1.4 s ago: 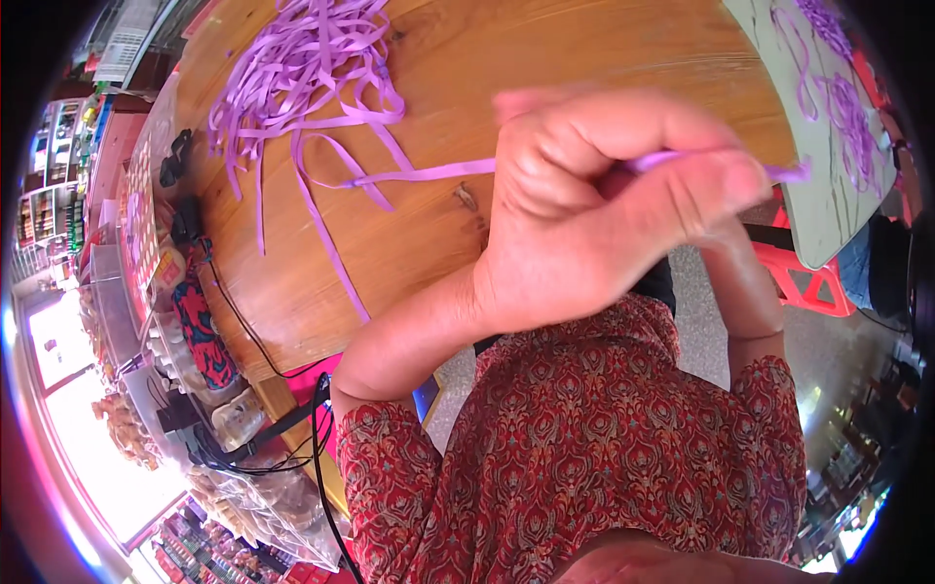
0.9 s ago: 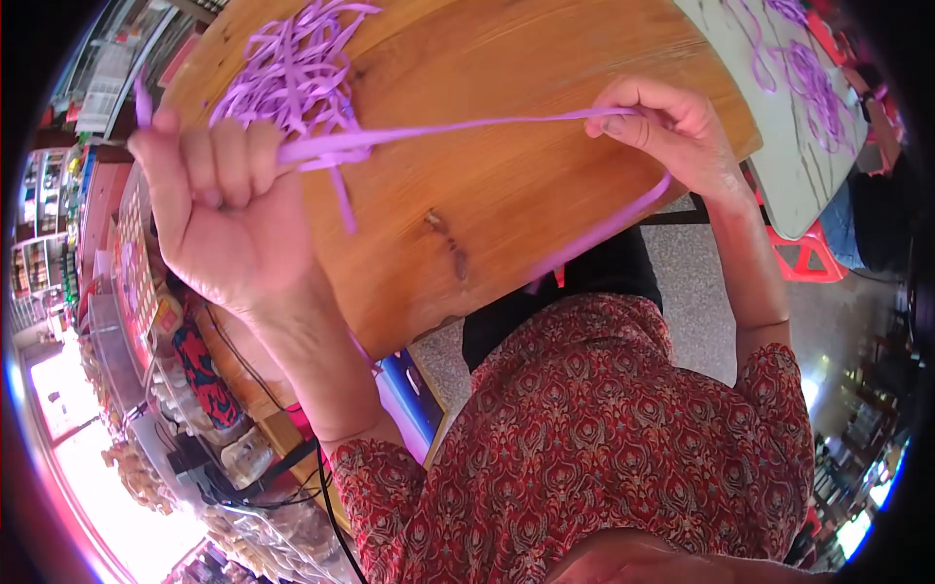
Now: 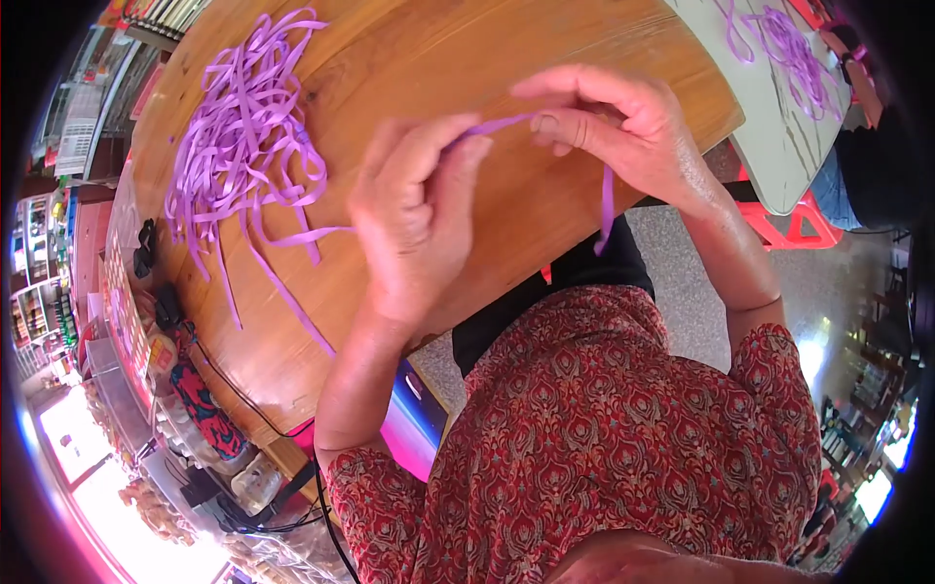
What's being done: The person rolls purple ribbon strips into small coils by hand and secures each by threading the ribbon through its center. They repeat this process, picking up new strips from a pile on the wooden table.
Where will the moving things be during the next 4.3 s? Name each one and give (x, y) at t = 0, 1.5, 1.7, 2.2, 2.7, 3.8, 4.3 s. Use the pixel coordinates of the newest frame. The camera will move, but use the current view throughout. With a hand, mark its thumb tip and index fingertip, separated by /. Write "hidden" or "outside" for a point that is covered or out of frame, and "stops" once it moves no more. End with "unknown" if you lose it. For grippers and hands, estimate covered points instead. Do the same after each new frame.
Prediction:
purple ribbon strip: (500, 124) (552, 130) (545, 137) (572, 141) (543, 108) (518, 128) (487, 129)
left hand: (473, 148)/(466, 115) (536, 143)/(531, 132) (529, 144)/(526, 137) (537, 141)/(533, 114) (526, 135)/(529, 107) (518, 138)/(519, 126) (500, 138)/(496, 129)
right hand: (552, 117)/(525, 89) (583, 144)/(565, 108) (581, 143)/(568, 124) (611, 164)/(591, 167) (560, 140)/(539, 95) (558, 135)/(532, 102) (549, 90)/(529, 79)

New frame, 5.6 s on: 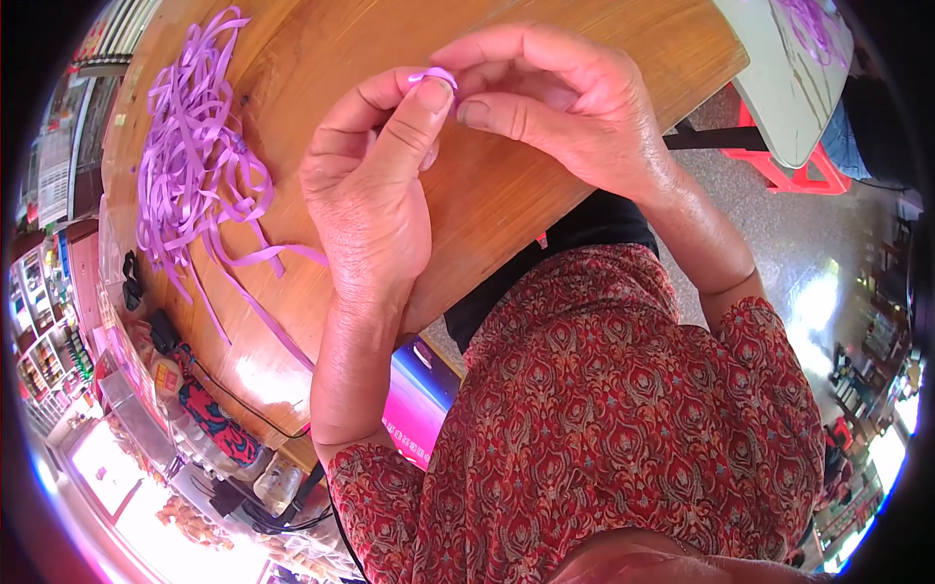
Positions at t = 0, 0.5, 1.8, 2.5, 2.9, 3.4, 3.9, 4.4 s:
purple ribbon strip: (437, 76) (418, 95) (424, 77) (409, 75) (408, 82) (427, 70) (443, 78) (460, 78)
left hand: (427, 92)/(427, 71) (427, 94)/(425, 80) (417, 94)/(410, 69) (387, 96)/(391, 71) (390, 100)/(402, 81) (399, 93)/(413, 79) (443, 106)/(429, 73) (444, 109)/(437, 87)
right hand: (471, 108)/(443, 65) (490, 80)/(469, 57) (453, 59)/(443, 68) (449, 70)/(439, 62) (447, 93)/(452, 70) (457, 86)/(454, 76) (468, 64)/(456, 54) (489, 71)/(469, 25)

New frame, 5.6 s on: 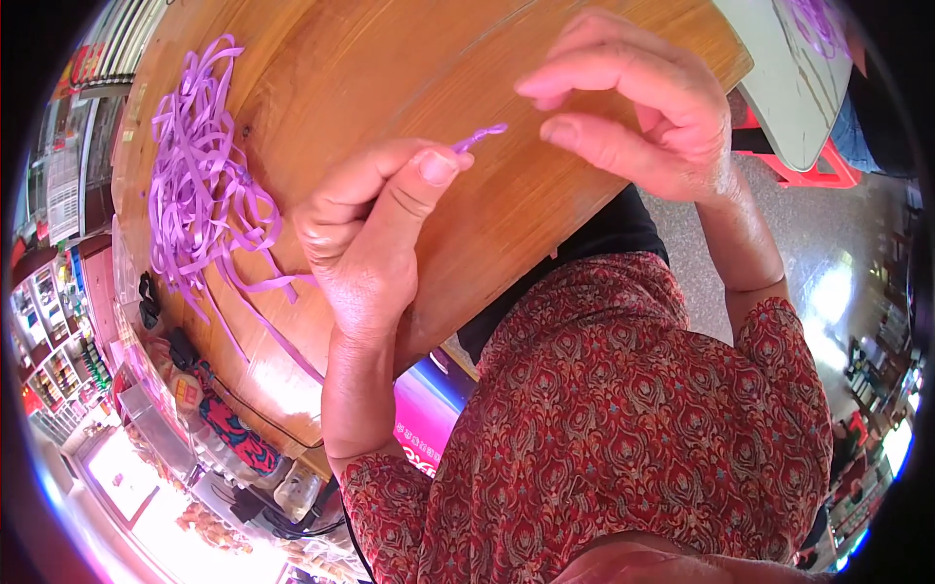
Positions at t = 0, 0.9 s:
purple ribbon strip: (470, 142) (369, 117)
left hand: (446, 162)/(447, 154) (386, 152)/(372, 121)
right hand: (569, 120)/(560, 95) outside

